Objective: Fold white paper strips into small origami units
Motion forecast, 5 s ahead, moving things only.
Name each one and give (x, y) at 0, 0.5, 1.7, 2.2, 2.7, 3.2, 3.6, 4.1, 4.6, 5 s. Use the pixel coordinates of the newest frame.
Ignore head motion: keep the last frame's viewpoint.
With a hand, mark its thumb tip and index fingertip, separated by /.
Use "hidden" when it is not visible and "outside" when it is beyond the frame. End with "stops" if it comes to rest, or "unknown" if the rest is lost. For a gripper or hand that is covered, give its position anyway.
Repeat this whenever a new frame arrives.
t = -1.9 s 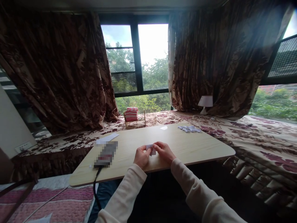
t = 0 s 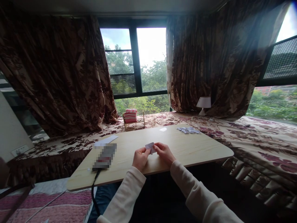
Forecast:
small folded white paper: (150, 148) (150, 163) (156, 165) (155, 164) (155, 163) (155, 163) (154, 165) stops
left hand: (150, 147)/(151, 151) (147, 170)/(150, 163) (155, 170)/(158, 171) (154, 168)/(156, 170) (154, 168)/(154, 171) (153, 168)/(154, 171) (153, 175)/(158, 171) stops
right hand: (154, 145)/(152, 149) (156, 162)/(152, 162) (160, 171)/(156, 170) (159, 166)/(160, 171) (158, 166)/(160, 171) (158, 167)/(160, 170) (160, 166)/(160, 169) (164, 174)/(158, 173) (166, 176)/(156, 170) (168, 177)/(157, 170)

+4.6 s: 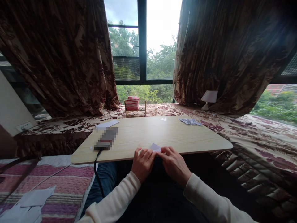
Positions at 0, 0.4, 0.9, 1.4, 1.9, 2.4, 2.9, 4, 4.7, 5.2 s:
left hand: (154, 157)/(157, 152) (154, 157)/(157, 153) (154, 157)/(157, 154) (154, 156)/(156, 154) (155, 156)/(156, 155) (154, 156)/(156, 154) (157, 157)/(158, 148) (159, 162)/(158, 149) stops
right hand: (164, 158)/(155, 153) (166, 160)/(156, 153) (167, 161)/(156, 153) (167, 162)/(157, 154) (167, 163)/(157, 154) (166, 162)/(157, 154) (167, 143)/(163, 143) (158, 148)/(160, 147) (157, 146)/(157, 148) (156, 147)/(154, 150)

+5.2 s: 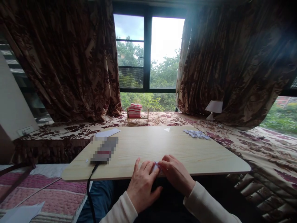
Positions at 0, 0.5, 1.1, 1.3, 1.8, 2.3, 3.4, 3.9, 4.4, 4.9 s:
left hand: (163, 188)/(162, 168) (154, 174)/(157, 164) (153, 168)/(158, 164) (153, 168)/(158, 165) (154, 166)/(157, 167) (152, 172)/(155, 171) (150, 175)/(157, 173) stops
right hand: (161, 165)/(158, 169) (163, 166)/(158, 169) (162, 166)/(159, 169) (163, 166)/(158, 168) (164, 166)/(160, 170) (176, 168)/(164, 160) (162, 175)/(157, 175) (161, 169)/(162, 174) (161, 167)/(162, 171) (160, 166)/(162, 170)

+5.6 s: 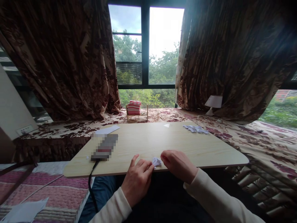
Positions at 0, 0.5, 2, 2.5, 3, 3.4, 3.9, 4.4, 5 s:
left hand: (151, 172)/(158, 167) (147, 172)/(156, 167) (153, 178)/(155, 165) (154, 181)/(155, 166) (154, 181)/(155, 167) (154, 182)/(155, 167) (153, 180)/(155, 167) (153, 182)/(156, 167) (152, 184)/(156, 168)
right hand: (164, 157)/(164, 162) (166, 173)/(154, 166) (157, 160)/(155, 161) (157, 160)/(156, 162) (157, 161)/(158, 164) (156, 161)/(158, 165) (157, 163)/(158, 167) (159, 163)/(156, 165) (168, 162)/(157, 163)

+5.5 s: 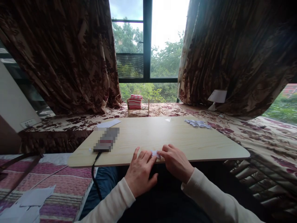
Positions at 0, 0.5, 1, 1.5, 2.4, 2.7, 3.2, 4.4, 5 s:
left hand: (158, 175)/(159, 157) (151, 162)/(153, 153) (153, 163)/(154, 160) stops
right hand: (165, 155)/(158, 156) (166, 159)/(159, 161) (165, 165)/(155, 159) (161, 167)/(156, 159) (157, 162)/(155, 156) (157, 163)/(156, 157) (158, 162)/(156, 156) (159, 164)/(156, 155) (162, 167)/(155, 159)

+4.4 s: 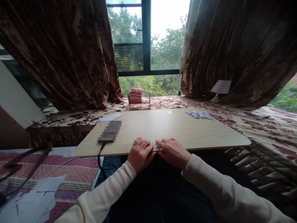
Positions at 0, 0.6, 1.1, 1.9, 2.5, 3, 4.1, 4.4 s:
small folded white paper: (155, 147) (157, 146) (158, 147) (158, 145) (160, 144) (162, 145) (156, 144) (156, 143)
left hand: (155, 153)/(155, 148) (156, 153)/(154, 150) (154, 153)/(156, 148) (154, 156)/(157, 146) (162, 155)/(163, 146) (157, 151)/(163, 148) (155, 153)/(160, 149) (154, 152)/(161, 149)
right hand: (160, 153)/(157, 144) (164, 156)/(157, 149) (168, 154)/(159, 149) (170, 147)/(162, 141) (167, 150)/(164, 150) (172, 143)/(161, 141) (166, 149)/(159, 149) (166, 151)/(157, 148)

